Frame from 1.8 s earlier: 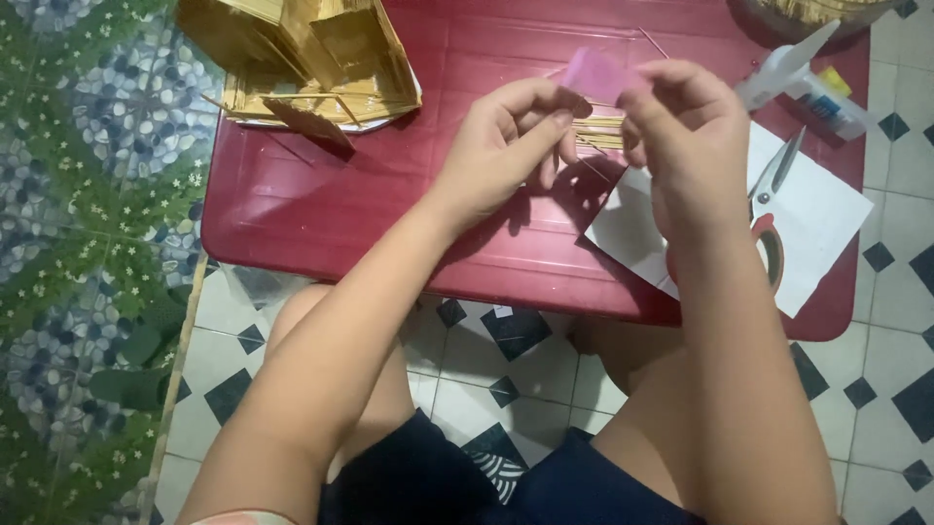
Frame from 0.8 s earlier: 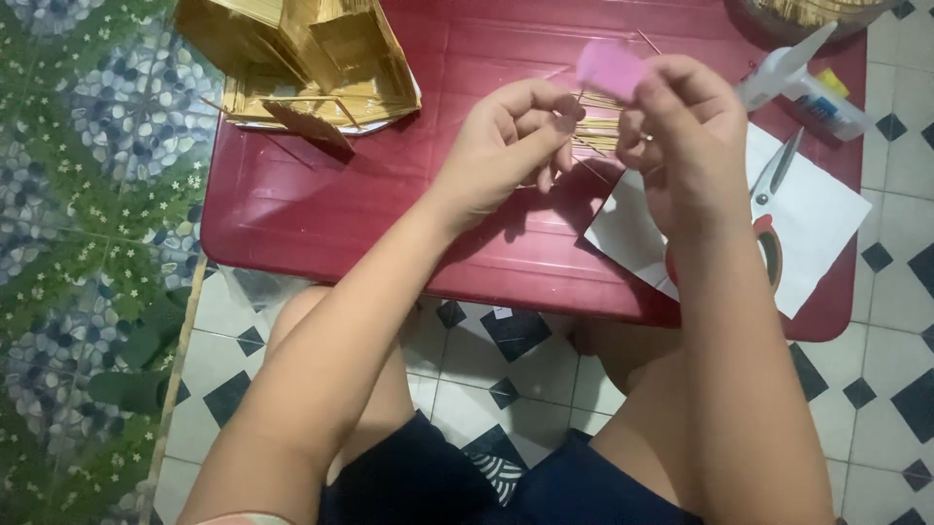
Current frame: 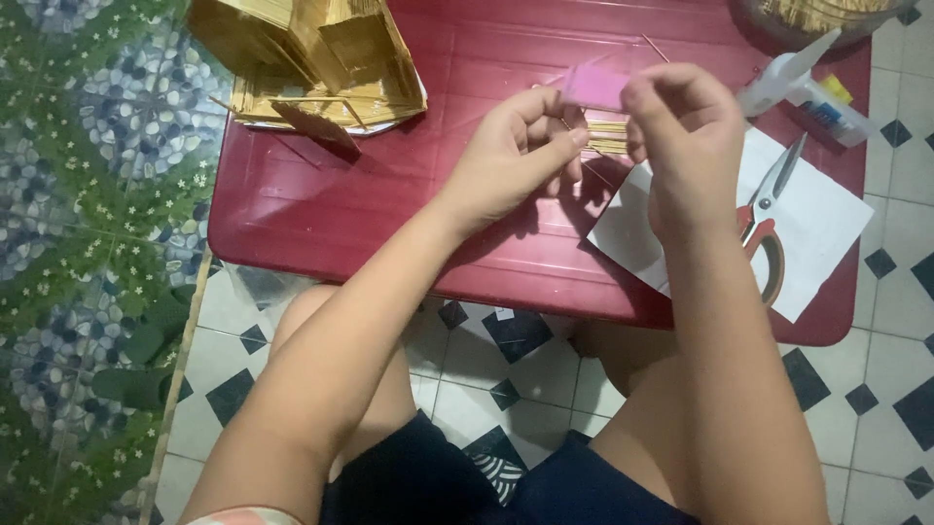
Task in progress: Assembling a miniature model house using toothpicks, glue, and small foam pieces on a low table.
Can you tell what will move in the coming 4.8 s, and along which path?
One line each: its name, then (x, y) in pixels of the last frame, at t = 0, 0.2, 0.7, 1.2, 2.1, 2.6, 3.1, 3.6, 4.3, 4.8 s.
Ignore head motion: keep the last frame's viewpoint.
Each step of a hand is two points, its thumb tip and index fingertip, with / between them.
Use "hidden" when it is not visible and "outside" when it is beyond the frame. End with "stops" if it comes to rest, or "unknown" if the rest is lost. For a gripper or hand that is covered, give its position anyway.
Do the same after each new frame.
pink foam block: (595, 88) (634, 66) (583, 99) (619, 63) (592, 81) (618, 61) (577, 91) (617, 57) (617, 59) (600, 74)
wooden toothpick: (582, 117) (582, 111) (565, 130) (575, 109) (568, 105) (565, 103) (569, 106) (574, 109) (574, 121) (580, 112)
left hand: (583, 141)/(595, 104) (580, 145)/(577, 134) (582, 148)/(587, 84) (575, 124)/(581, 120) (558, 111)/(570, 134) (547, 117)/(563, 128) (559, 136)/(589, 85) (567, 137)/(583, 135) (568, 137)/(567, 131) (571, 145)/(568, 141)
right hand: (629, 91)/(634, 85) (674, 74)/(671, 67) (618, 105)/(622, 92) (659, 76)/(658, 72) (624, 90)/(637, 75) (652, 76)/(655, 56) (609, 97)/(611, 83) (654, 72)/(656, 62) (653, 76)/(656, 67) (636, 87)/(637, 78)

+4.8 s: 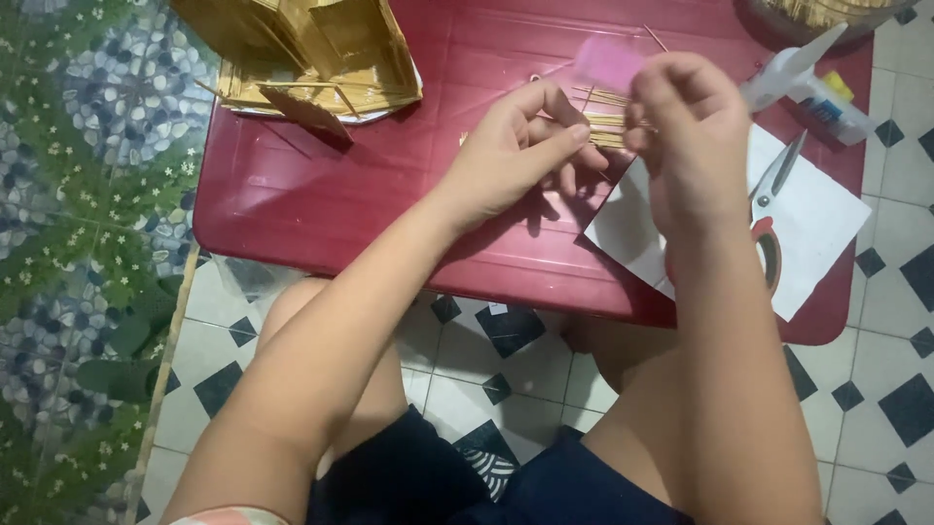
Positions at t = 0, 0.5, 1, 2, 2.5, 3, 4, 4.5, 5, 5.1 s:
pink foam block: (609, 64) (606, 62) (624, 52) (593, 79) (613, 64) (611, 68) (615, 87) (630, 53) (610, 74) (585, 90)
wooden toothpick: (588, 104) (591, 103) (588, 119) (583, 116) (590, 105) (587, 123) (584, 110) (583, 103) stops
left hand: (578, 138)/(575, 134) (582, 140)/(575, 132) (588, 138)/(573, 130) (585, 137)/(589, 86) (589, 144)/(584, 131) (585, 146)/(593, 63) (584, 123)/(615, 122) (573, 119)/(608, 133) (576, 119)/(608, 133) (569, 128)/(603, 133)
right hand: (647, 79)/(647, 69) (643, 77)/(648, 67) (663, 68)/(666, 61) (628, 90)/(635, 80) (647, 76)/(657, 63) (641, 90)/(647, 82) (656, 88)/(660, 78) (671, 64)/(672, 57) (651, 84)/(655, 71) (622, 90)/(625, 81)

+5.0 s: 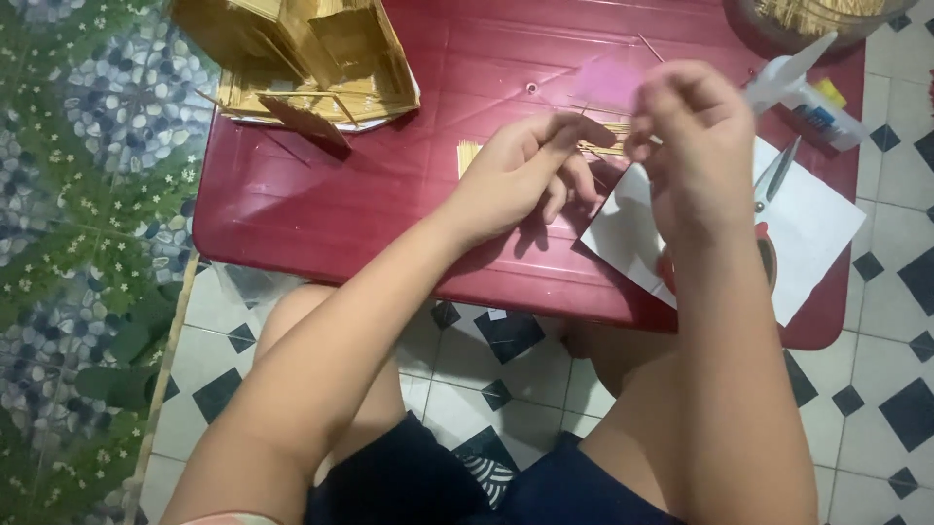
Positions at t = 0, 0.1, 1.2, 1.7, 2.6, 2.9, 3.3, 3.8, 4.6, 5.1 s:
pink foam block: (607, 85) (583, 100) (587, 133) (539, 232) stops
wooden toothpick: (581, 117) (576, 114) (520, 80) (518, 85) (538, 138) (537, 138) (509, 174) (505, 171) stops
left hand: (575, 128)/(607, 141) (568, 137)/(602, 141) (523, 82)/(556, 80) (514, 82)/(540, 79) (540, 127)/(559, 133) (513, 107)/(533, 118) (489, 136)/(480, 147) (482, 140)/(463, 139) (492, 155)/(469, 130) (487, 154)/(469, 133)
right hand: (649, 93)/(652, 80) (620, 99)/(623, 90) (619, 121)/(633, 105) (557, 178)/(564, 142) (523, 181)/(546, 81) (524, 178)/(541, 88) (510, 214)/(514, 134) (514, 220)/(509, 137) (507, 225)/(505, 132) (512, 213)/(504, 136)

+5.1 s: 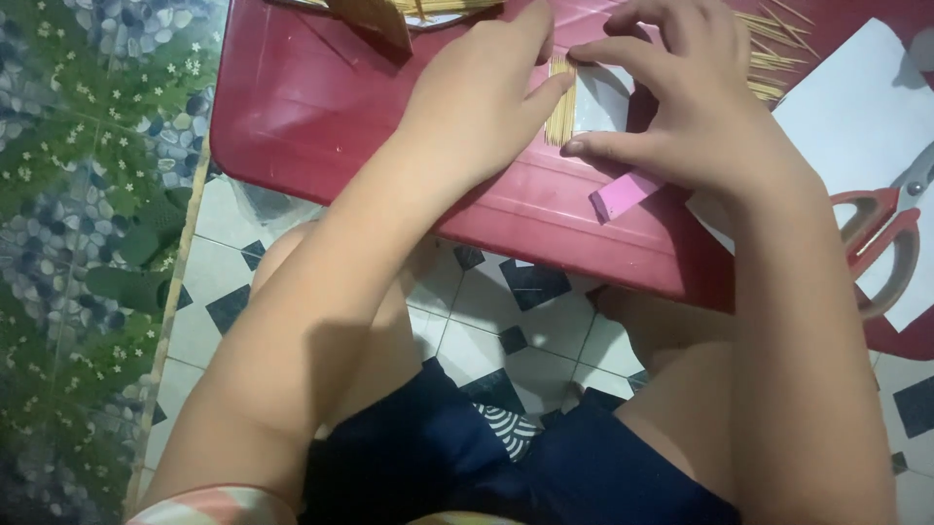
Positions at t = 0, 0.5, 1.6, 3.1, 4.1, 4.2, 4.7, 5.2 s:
left hand: (557, 81)/(537, 50) (558, 81)/(540, 46) (558, 85)/(551, 25) (554, 92)/(544, 64) (552, 93)/(541, 66) (553, 94)/(538, 71) (554, 96)/(538, 69) (555, 102)/(541, 71)
right hand: (575, 161)/(580, 57) (566, 162)/(583, 56) (565, 165)/(575, 64) (557, 166)/(570, 66) (557, 167)/(586, 89) (563, 167)/(586, 90) (553, 162)/(582, 94) (561, 157)/(580, 92)

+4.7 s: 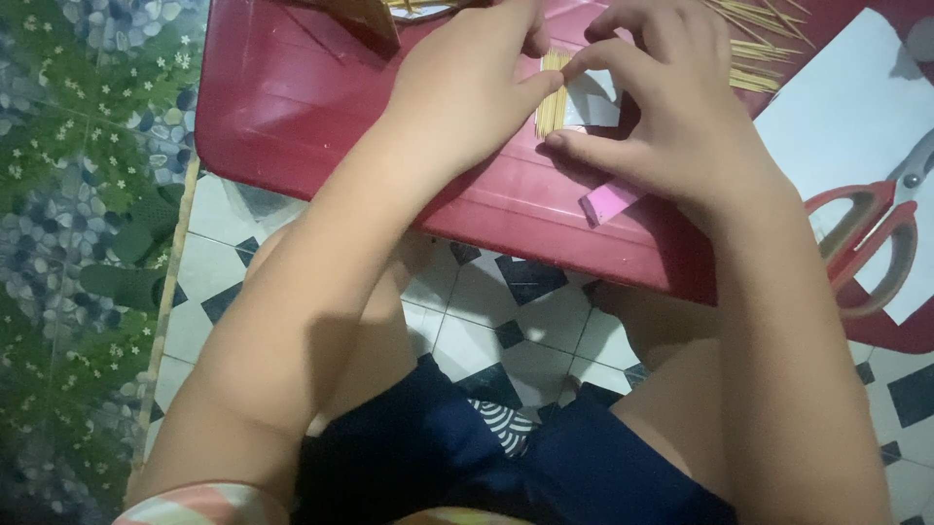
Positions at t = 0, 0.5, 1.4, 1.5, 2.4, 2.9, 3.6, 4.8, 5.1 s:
white square panel with glued toothpick row: (579, 95) (579, 95) (579, 95) (579, 95) (579, 95) (579, 95) (579, 95) (589, 80) (597, 72)
left hand: (548, 81)/(530, 52) (549, 88)/(533, 55) (548, 86)/(529, 46) (548, 94)/(535, 53) (551, 101)/(535, 51) (544, 101)/(532, 48) (546, 102)/(538, 55) (548, 84)/(533, 39) (551, 23)/(530, 38)
right hand: (548, 151)/(577, 77) (557, 146)/(575, 76) (589, 107)/(578, 71) (585, 124)/(576, 79) (565, 115)/(580, 73) (570, 116)/(578, 69) (569, 114)/(577, 67) (753, 4)/outside (737, 38)/(751, 29)

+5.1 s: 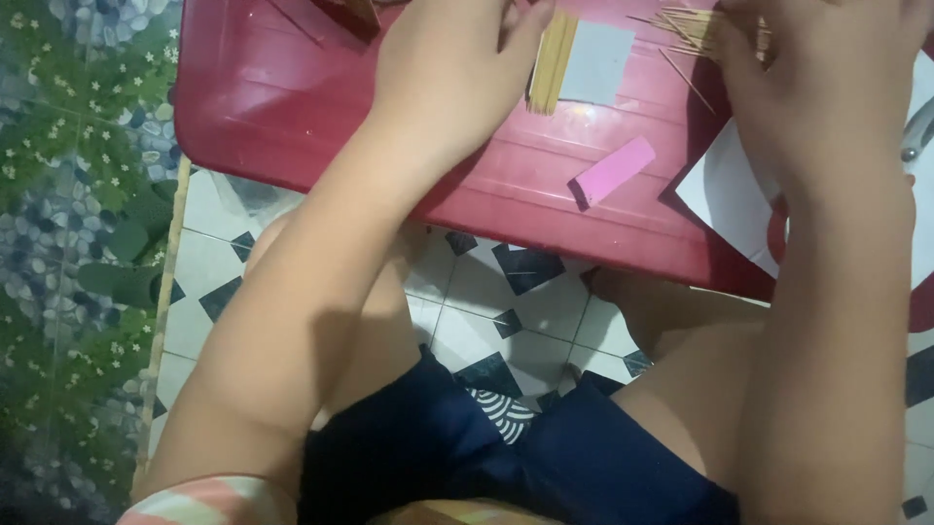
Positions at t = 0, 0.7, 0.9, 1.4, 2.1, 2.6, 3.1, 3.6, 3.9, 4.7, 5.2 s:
white square panel with glued toothpick row: (582, 61) (581, 45) (577, 49) (577, 51) (584, 54) (565, 48) (558, 55) stops
wooden toothpick: (686, 80) (686, 80) (686, 80) (686, 80) (686, 80) (686, 80) (664, 65) (661, 76) (657, 71) (636, 65) (634, 49)
left hand: (535, 12)/(515, 29) (525, 4)/(527, 47) (512, 3)/(537, 34) (562, 15)/(551, 10) (549, 55)/(559, 28) (536, 58)/(544, 29) (528, 56)/(538, 27) (521, 57)/(535, 13) (518, 60)/(533, 22) (521, 49)/(537, 18) (527, 56)/(540, 24)
right hand: (725, 26)/(740, 17) (717, 24)/(722, 17) (717, 23)/(719, 16) (730, 20)/(728, 12) (696, 25)/(690, 31) (707, 20)/(703, 15) (682, 81)/(681, 66) (698, 99)/(701, 75) (683, 103)/(684, 74) (662, 82)/(656, 61) (659, 62)/(668, 50)

